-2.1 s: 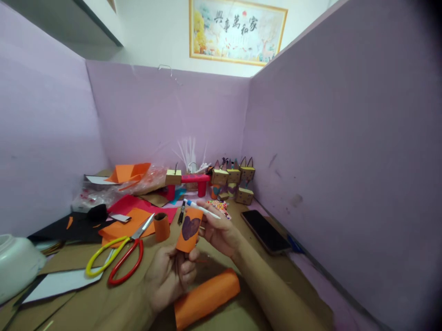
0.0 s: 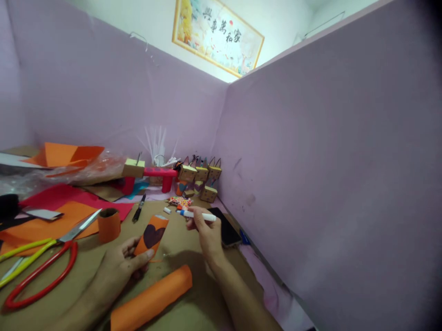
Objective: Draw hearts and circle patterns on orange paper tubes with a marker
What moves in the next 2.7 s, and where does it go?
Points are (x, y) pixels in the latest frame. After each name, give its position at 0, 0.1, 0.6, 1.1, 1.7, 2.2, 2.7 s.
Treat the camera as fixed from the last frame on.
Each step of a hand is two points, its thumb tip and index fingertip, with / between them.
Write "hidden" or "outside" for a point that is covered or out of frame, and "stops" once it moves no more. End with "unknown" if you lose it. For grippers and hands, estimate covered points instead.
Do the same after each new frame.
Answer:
white marker with blue band: (198, 215) (214, 222) (235, 226) (278, 197) (286, 174) (286, 177) (294, 178)
right hand: (196, 208)/(188, 210) (207, 216)/(202, 216) (226, 223)/(227, 221) (274, 197)/(272, 189) (281, 179)/(284, 168) (281, 178)/(283, 170) (290, 182)/(291, 171)

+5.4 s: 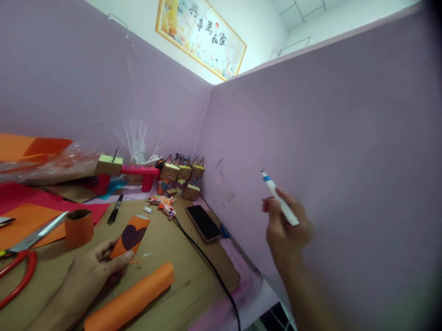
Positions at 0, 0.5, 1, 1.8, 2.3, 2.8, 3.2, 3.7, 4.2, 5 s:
white marker with blue band: (280, 199) (170, 198) (160, 204) (144, 249) (158, 226) (144, 228) (170, 213) (161, 226) (161, 232) (174, 213)
orange paper tube with dark heart: hidden (127, 230) (125, 225) (117, 231) stops
long orange paper tube: (131, 300) (131, 300) (131, 300) (131, 300) (142, 244) (128, 265) (131, 246) (140, 247) (140, 251) (132, 267)
short plain orange paper tube: (79, 229) (79, 229) (79, 229) (80, 225) (73, 215) (72, 221) stops
right hand: (270, 200)/(275, 188) (157, 213)/(167, 193) (145, 226)/(158, 198) (154, 316)/(131, 250) (154, 258)/(146, 224) (151, 264)/(139, 233) (152, 233)/(167, 208) (137, 260)/(157, 225) (140, 260)/(156, 232) (167, 214)/(170, 209)

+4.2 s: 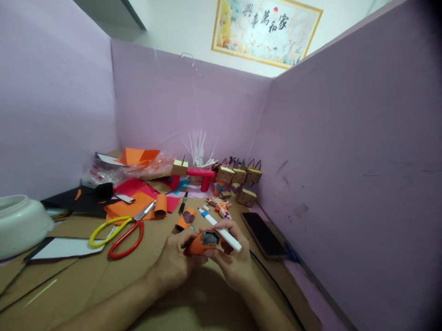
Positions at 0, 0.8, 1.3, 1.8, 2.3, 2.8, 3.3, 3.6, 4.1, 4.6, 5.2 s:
white marker with blue band: (221, 231) (231, 215) (228, 215) (225, 219) (222, 219) (244, 219) (224, 229) (225, 229) (243, 235) (238, 233) (232, 230)
long orange paper tube: (204, 242) (198, 254) (195, 250) (202, 255) (203, 258) (196, 248) (200, 251) (201, 250) (195, 243) stops
left hand: (207, 255)/(205, 246) (206, 240)/(207, 247) (199, 232)/(212, 242) (214, 256)/(209, 254) (217, 255)/(212, 254) (208, 243)/(202, 242) (213, 249)/(208, 248) (215, 252)/(208, 252) (208, 240)/(202, 238) (209, 241)/(204, 237) (208, 241)/(206, 237)
right hand: (204, 250)/(217, 229) (225, 214)/(227, 210) (219, 220)/(224, 212) (214, 227)/(219, 218) (214, 227)/(220, 221) (248, 217)/(241, 214) (205, 232)/(217, 223) (206, 232)/(218, 224) (230, 225)/(228, 220) (225, 222)/(221, 229) (221, 221)/(218, 226)

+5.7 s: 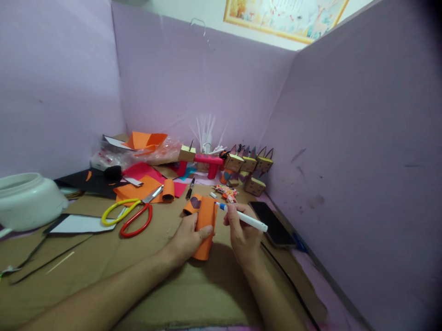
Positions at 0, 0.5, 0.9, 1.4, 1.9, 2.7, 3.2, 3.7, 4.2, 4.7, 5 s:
white marker with blue band: (242, 217) (241, 218) (242, 218) (245, 215) (239, 208) (257, 224) (246, 222) (241, 222) (246, 221) (249, 221) (236, 215)
left hand: (217, 227)/(214, 222) (218, 227)/(214, 222) (218, 228)/(214, 222) (218, 228)/(214, 222) (218, 228)/(216, 225) (218, 240)/(214, 230) (218, 238)/(215, 229) (218, 238)/(215, 230) (218, 238)/(214, 230) (219, 236)/(215, 229) (222, 237)/(219, 230)
right hand: (231, 207)/(226, 211) (227, 208)/(224, 211) (230, 207)/(226, 216) (232, 205)/(228, 209) (229, 204)/(229, 196) (248, 215)/(237, 216) (232, 214)/(229, 219) (227, 216)/(223, 217) (232, 213)/(228, 221) (238, 210)/(232, 209) (224, 209)/(227, 204)

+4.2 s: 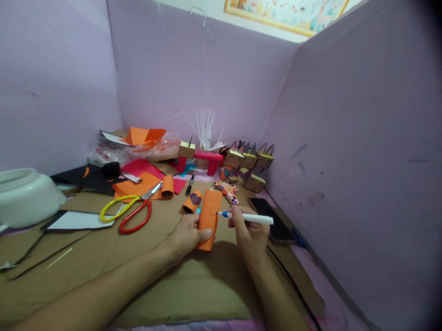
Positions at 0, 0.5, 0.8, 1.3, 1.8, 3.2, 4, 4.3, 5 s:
white marker with blue band: (246, 217) (249, 216) (236, 211) (256, 210) (242, 224) (241, 219) (245, 213) (243, 215) (254, 221)
long orange paper tube: (209, 220) (208, 219) (211, 221) (211, 213) (208, 210) (209, 210) (222, 218) (217, 224) (208, 223)
left hand: (218, 234)/(214, 226) (219, 232)/(214, 225) (222, 233)/(218, 226) (218, 234)/(212, 229) (216, 231)/(210, 227) (217, 230)/(211, 226) (226, 240)/(220, 226) (221, 234)/(211, 238) (220, 231)/(211, 234)
right hand: (232, 208)/(228, 217) (238, 206)/(232, 205) (224, 205)/(227, 200) (248, 200)/(241, 196) (228, 216)/(224, 219) (228, 211)/(225, 216) (225, 211)/(235, 200) (223, 218)/(230, 200) (240, 210)/(235, 205)

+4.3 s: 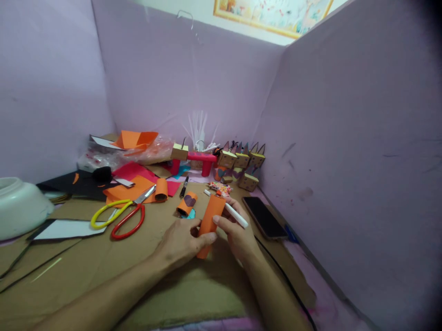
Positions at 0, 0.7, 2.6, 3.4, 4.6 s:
white marker with blue band: (235, 214) (245, 220) (244, 215) (240, 219) (234, 220)
long orange paper tube: (210, 225) (201, 224) stops
left hand: (214, 235)/(205, 239) (213, 232)/(205, 235) (212, 232)/(207, 234) (209, 232)/(206, 229) (210, 234)/(210, 229)
right hand: (215, 219)/(223, 200) (232, 210)/(227, 205) (228, 206)/(227, 208) (224, 211)/(223, 213) (218, 214)/(218, 217)

